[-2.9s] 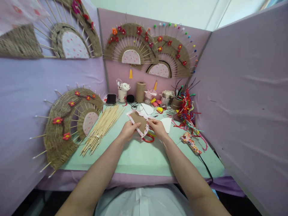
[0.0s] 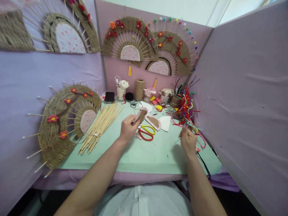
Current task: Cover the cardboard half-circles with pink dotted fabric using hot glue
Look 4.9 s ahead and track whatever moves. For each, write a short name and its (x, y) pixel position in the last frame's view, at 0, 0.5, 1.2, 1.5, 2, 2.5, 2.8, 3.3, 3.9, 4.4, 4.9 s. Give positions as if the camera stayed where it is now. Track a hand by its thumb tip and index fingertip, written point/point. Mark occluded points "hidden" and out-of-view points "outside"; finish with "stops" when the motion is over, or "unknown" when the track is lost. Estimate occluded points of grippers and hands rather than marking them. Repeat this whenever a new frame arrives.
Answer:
cardboard half-circle with pink dotted fabric: (141, 116) (141, 116) (140, 116) (145, 120) (146, 123) stops
floral hot glue gun: (194, 145) (191, 137) (199, 129) (174, 134) (161, 134) (161, 133) (161, 133) stops
left hand: (139, 120)/(140, 121) (139, 119)/(139, 121) (139, 119)/(140, 120) (144, 122)/(145, 123) (146, 126)/(148, 123) (146, 126)/(149, 124) stops
right hand: (184, 127)/(181, 137) (188, 138)/(192, 135) (195, 133)/(188, 130) (164, 142)/(162, 142) (155, 141)/(155, 133) (156, 140)/(156, 133) (156, 139)/(156, 134) (156, 139)/(156, 135) (156, 140)/(156, 136) (156, 140)/(155, 136) (155, 141)/(154, 140)

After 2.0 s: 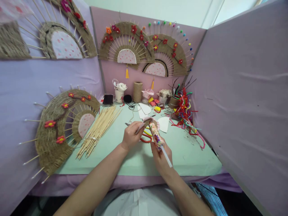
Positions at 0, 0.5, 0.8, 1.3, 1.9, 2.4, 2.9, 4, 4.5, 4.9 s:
cardboard half-circle with pink dotted fabric: (144, 125) (144, 124) (144, 125) (144, 125) (144, 125) (144, 126) (144, 125) (145, 126) (145, 129) (144, 131)
floral hot glue gun: (156, 136) (157, 135) (157, 135) (157, 135) (158, 135) (157, 136) (156, 137) (155, 139) (170, 131) (189, 139)
right hand: (152, 143)/(153, 135) (153, 142)/(154, 135) (153, 141)/(154, 136) (153, 141)/(154, 136) (153, 141)/(154, 138) (153, 142)/(153, 138) (152, 143)/(152, 141) (151, 145)/(150, 142) (165, 137)/(165, 131) (188, 142)/(191, 139)

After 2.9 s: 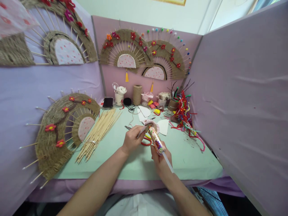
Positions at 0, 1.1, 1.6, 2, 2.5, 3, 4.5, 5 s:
floral hot glue gun: (156, 140) (154, 142) (169, 134) (189, 142) (191, 146) stops
right hand: (152, 146)/(152, 144) (151, 148)/(149, 145) (165, 140)/(165, 134) (189, 145)/(191, 142) (156, 119)/(153, 121) (152, 120)/(150, 120) (153, 121)/(148, 129) (151, 123)/(150, 131)

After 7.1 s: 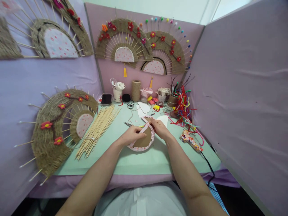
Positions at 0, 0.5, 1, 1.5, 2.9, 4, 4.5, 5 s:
cardboard half-circle with pink dotted fabric: (143, 138) (142, 136) (142, 137) (142, 138) (140, 132) (139, 128) (137, 126) (132, 122)
left hand: (145, 135)/(145, 138) (143, 134)/(144, 136) (143, 134)/(145, 135) (143, 135)/(145, 137) (143, 128)/(143, 128) (140, 123)/(140, 122) (137, 121)/(137, 120) (130, 117)/(131, 116)
right hand: (151, 117)/(146, 126) (146, 123)/(146, 125) (149, 121)/(146, 122) (146, 122)/(145, 126) (147, 121)/(146, 126) (146, 119)/(146, 128) (145, 120)/(145, 128) (145, 119)/(140, 128)

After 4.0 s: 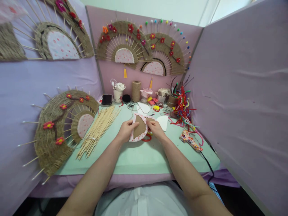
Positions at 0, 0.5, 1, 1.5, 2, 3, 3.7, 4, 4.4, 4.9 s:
cardboard half-circle with pink dotted fabric: (139, 128) (137, 127) (132, 122) (133, 122) (132, 121) (125, 113) (117, 112) (119, 113) (116, 115) (116, 116)
scissors with red and yellow handles: (147, 137) (147, 137) (147, 137) (147, 137) (147, 137) (147, 137) (141, 129) (144, 121) (140, 122) (140, 122)
left hand: (140, 123)/(140, 122) (137, 121)/(137, 121) (131, 118)/(131, 116) (131, 117)/(130, 115) (131, 116)/(129, 115) (127, 116)/(126, 115) (120, 114)/(118, 113) (120, 114)/(118, 114) (118, 115)/(116, 115) (119, 115)/(116, 116)
right hand: (146, 119)/(146, 128) (145, 120)/(146, 128) (145, 119)/(140, 128) (139, 124)/(141, 131) (136, 128)/(140, 133) (146, 124)/(146, 125) (144, 131)/(146, 130) (143, 129)/(145, 120) stops

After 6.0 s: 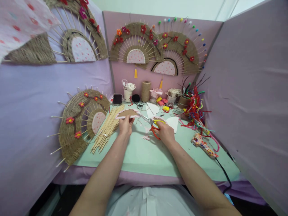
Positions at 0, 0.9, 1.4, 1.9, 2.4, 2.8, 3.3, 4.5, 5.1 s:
cardboard half-circle with pink dotted fabric: (128, 114) (134, 111) (143, 124) (146, 126) (146, 127) (146, 126) (145, 125) (146, 123) (146, 121)
scissors with red and yellow handles: (151, 122) (157, 117) (158, 118) (153, 121) (153, 122) (152, 121) (153, 120) (155, 120) (159, 121)
left hand: (131, 114)/(128, 114) (137, 114)/(134, 113) (143, 124)/(142, 117) (146, 127)/(145, 120) (146, 127)/(146, 121) (146, 127)/(146, 118) (146, 126)/(146, 117) (147, 128)/(148, 116) (145, 123)/(143, 111)
right hand: (152, 127)/(155, 126) (154, 124)/(158, 122) (154, 124)/(158, 119) (152, 126)/(154, 120) (153, 126)/(154, 121) (153, 125)/(155, 125) (152, 126)/(154, 122) (154, 124)/(157, 123) (157, 125)/(160, 123)

